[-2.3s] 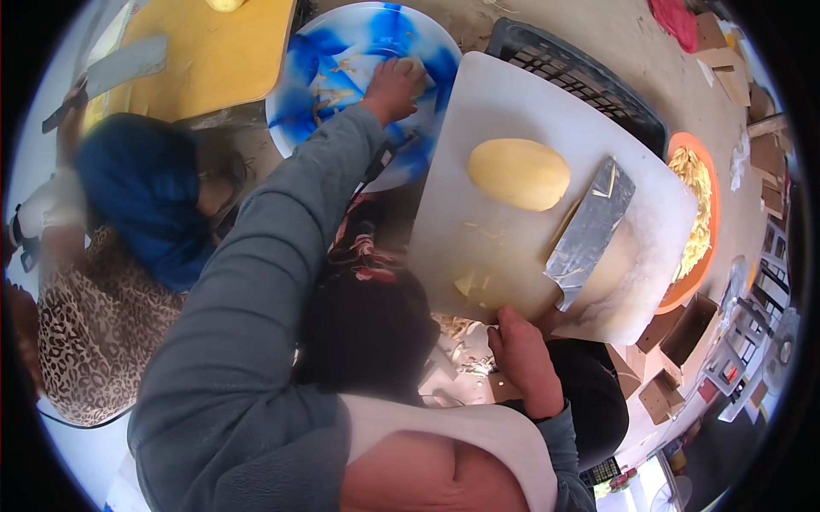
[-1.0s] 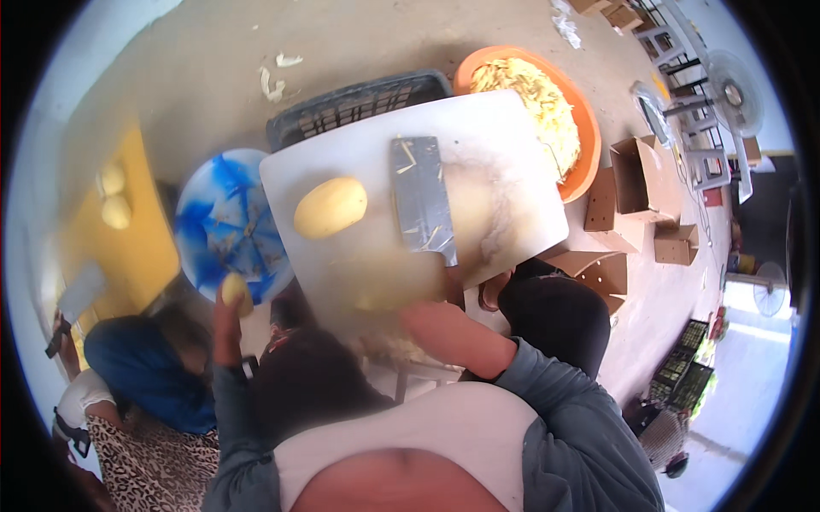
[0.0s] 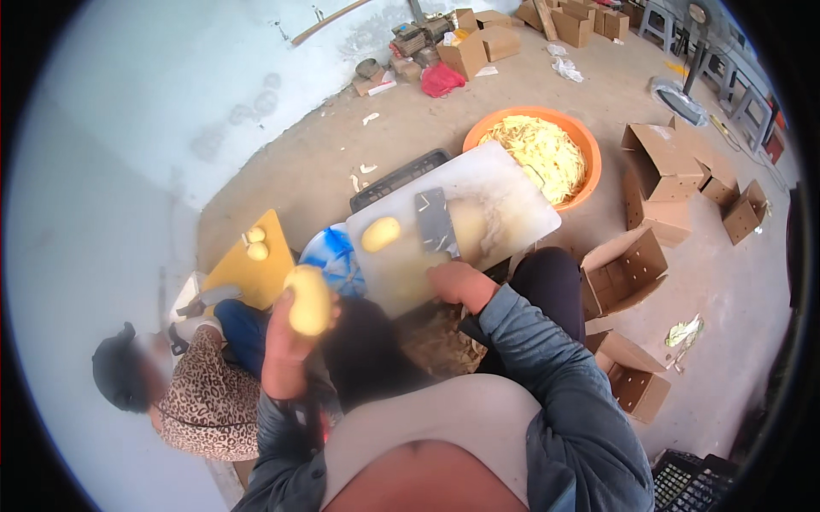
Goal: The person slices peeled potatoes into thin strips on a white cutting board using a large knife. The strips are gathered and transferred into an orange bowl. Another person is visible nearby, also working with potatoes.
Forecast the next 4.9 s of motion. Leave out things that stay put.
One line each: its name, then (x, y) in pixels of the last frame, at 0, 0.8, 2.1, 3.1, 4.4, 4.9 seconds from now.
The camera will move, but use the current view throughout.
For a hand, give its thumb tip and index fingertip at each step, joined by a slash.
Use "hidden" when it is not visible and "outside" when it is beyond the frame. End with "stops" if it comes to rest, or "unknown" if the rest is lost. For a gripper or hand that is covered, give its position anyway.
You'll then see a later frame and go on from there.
peeled potato: (307, 300) (415, 278) (425, 263) stops
large steel cleaver: (436, 223) (436, 223) (438, 222) (439, 219) (418, 244) (419, 239)
left hand: (283, 287)/(316, 277) (410, 263)/(413, 264) (427, 253)/(407, 256) (419, 250)/(406, 255) (423, 259)/(409, 251) (424, 257)/(410, 249)
right hand: (440, 287)/(436, 283) (454, 265)/(454, 258) (439, 282)/(452, 251) (444, 251)/(446, 253) (448, 296)/(446, 285) (445, 287)/(445, 276)

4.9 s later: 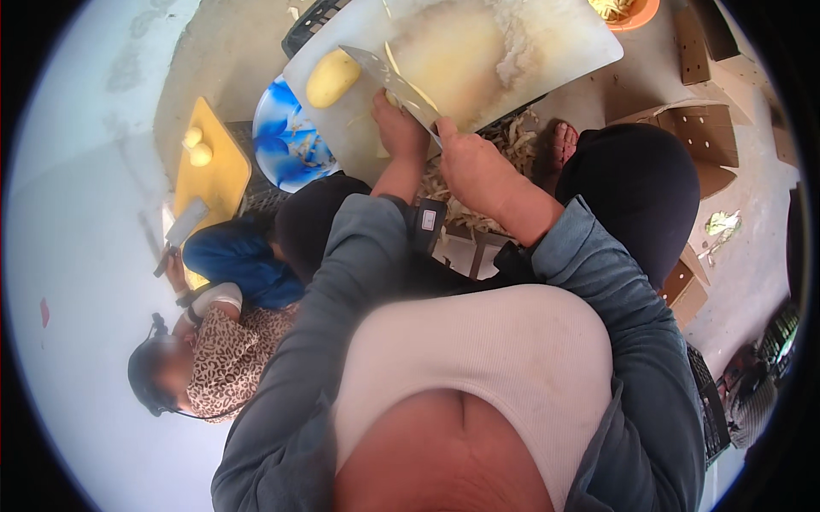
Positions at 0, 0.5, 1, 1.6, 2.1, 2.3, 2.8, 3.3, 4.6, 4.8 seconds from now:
right hand: (450, 154)/(448, 135) (446, 140)/(445, 126) (457, 168)/(457, 153) (449, 156)/(451, 142) (445, 143)/(444, 131) (448, 163)/(450, 149) (453, 171)/(454, 155) (447, 155)/(444, 133) (445, 163)/(446, 149) (445, 159)/(444, 138)

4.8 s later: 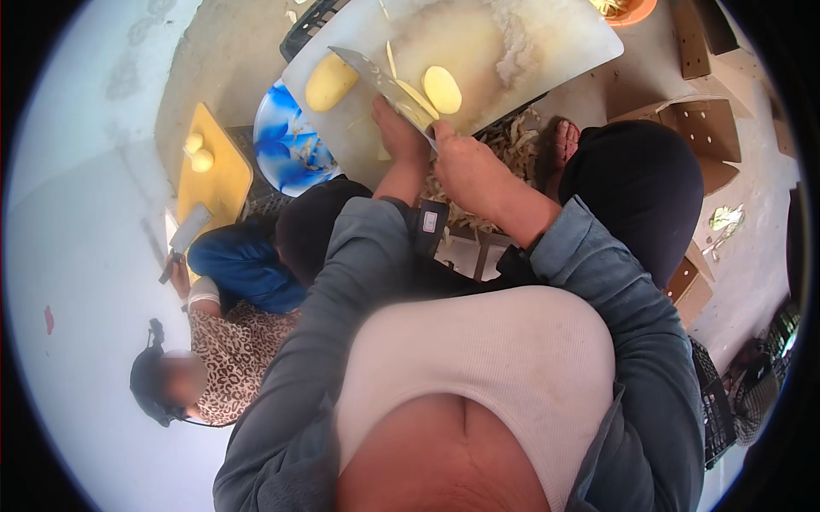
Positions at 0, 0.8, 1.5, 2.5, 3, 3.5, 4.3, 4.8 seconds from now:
left hand: (412, 100)/(388, 90) (417, 104)/(384, 94) (395, 100)/(386, 92) (395, 103)/(381, 96) (390, 98)/(392, 91) (395, 90)/(387, 86) (378, 99)/(390, 90) (376, 99)/(391, 91)
right hand: (446, 160)/(445, 139) (450, 167)/(450, 155) (438, 155)/(439, 137) (445, 174)/(445, 158) (446, 161)/(446, 146) (439, 142)/(446, 130) (445, 164)/(446, 150) (440, 161)/(443, 145)

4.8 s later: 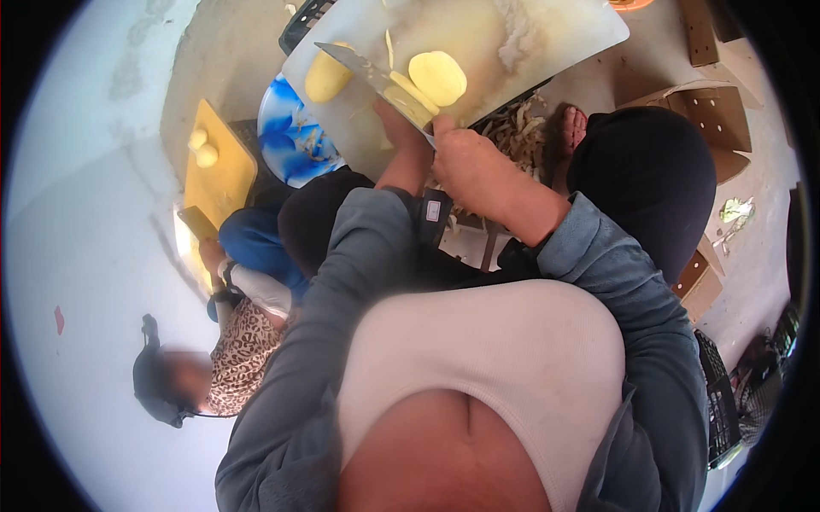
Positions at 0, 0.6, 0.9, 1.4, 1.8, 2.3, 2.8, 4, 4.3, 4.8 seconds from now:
large steel cleaver: (374, 79) (377, 77) (389, 77) (365, 79) (370, 77) (374, 75) (368, 83) (393, 75) (381, 74) (393, 76)
left hand: (376, 93)/(391, 83) (398, 89)/(383, 77) (390, 84)/(379, 75) (392, 92)/(386, 79) (383, 88)/(389, 78) (368, 90)/(382, 78) (366, 96)/(380, 83) (390, 87)/(383, 83) stops
right hand: (443, 158)/(446, 140) (438, 152)/(442, 131) (439, 140)/(445, 126) (438, 152)/(443, 133) (439, 158)/(444, 136) (440, 159)/(445, 137) (440, 164)/(444, 142) (440, 132)/(445, 118) (436, 139)/(441, 123) (452, 139)/(454, 127)

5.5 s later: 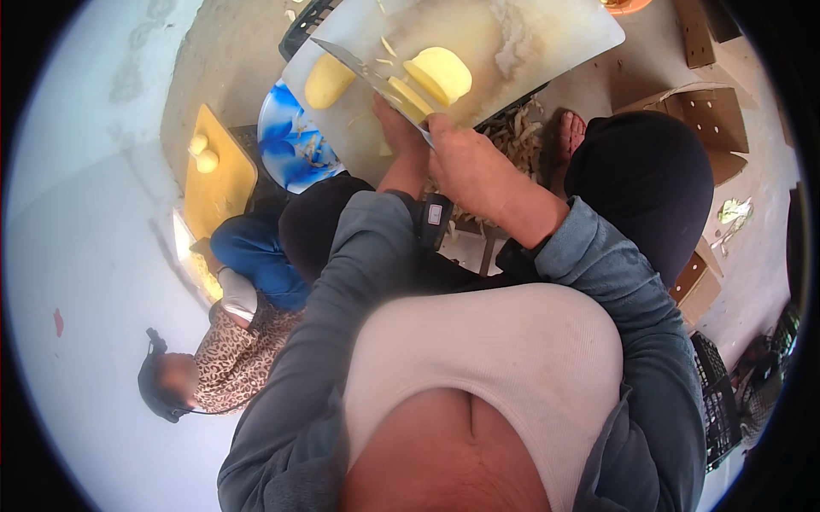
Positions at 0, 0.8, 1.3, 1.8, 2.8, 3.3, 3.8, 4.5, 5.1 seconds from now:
peeled potato: (406, 102) (408, 102) (408, 101) (406, 101) (407, 90) (414, 80) (423, 81) stops
large steel cleaver: (370, 78) (376, 77) (378, 76) (377, 74) (389, 68) (388, 59) (391, 55) (400, 63) (389, 51)
left hand: (380, 96)/(390, 84) (383, 94)/(392, 82) (387, 94)/(393, 86) (392, 91)/(381, 82) (406, 88)/(386, 82) (418, 78)/(401, 75) (424, 74)/(405, 72) stops
right hand: (438, 155)/(440, 133) (436, 158)/(442, 138) (439, 155)/(442, 134) (436, 146)/(439, 129) (438, 125)/(445, 113) (441, 114)/(448, 102) (444, 109)/(451, 95) (455, 115)/(461, 104) (453, 119)/(456, 101)

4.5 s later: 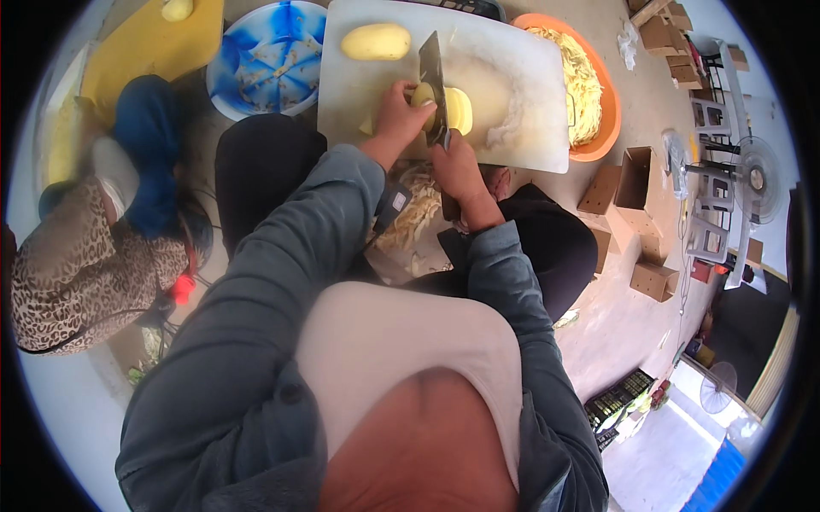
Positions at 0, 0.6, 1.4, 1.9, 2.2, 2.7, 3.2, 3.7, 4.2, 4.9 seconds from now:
large steel cleaver: (433, 82) (446, 72) (442, 72) (441, 78) (440, 76) (438, 75) (433, 72) (425, 70) (427, 67) (437, 65)
right hand: (437, 145)/(443, 140) (445, 148)/(451, 138) (442, 143)/(447, 141) (443, 150)/(445, 146) (442, 147)/(443, 144) (437, 145)/(443, 140) (434, 135)/(439, 131) (424, 130)/(430, 131) (426, 128)/(432, 128) (439, 135)/(448, 132)

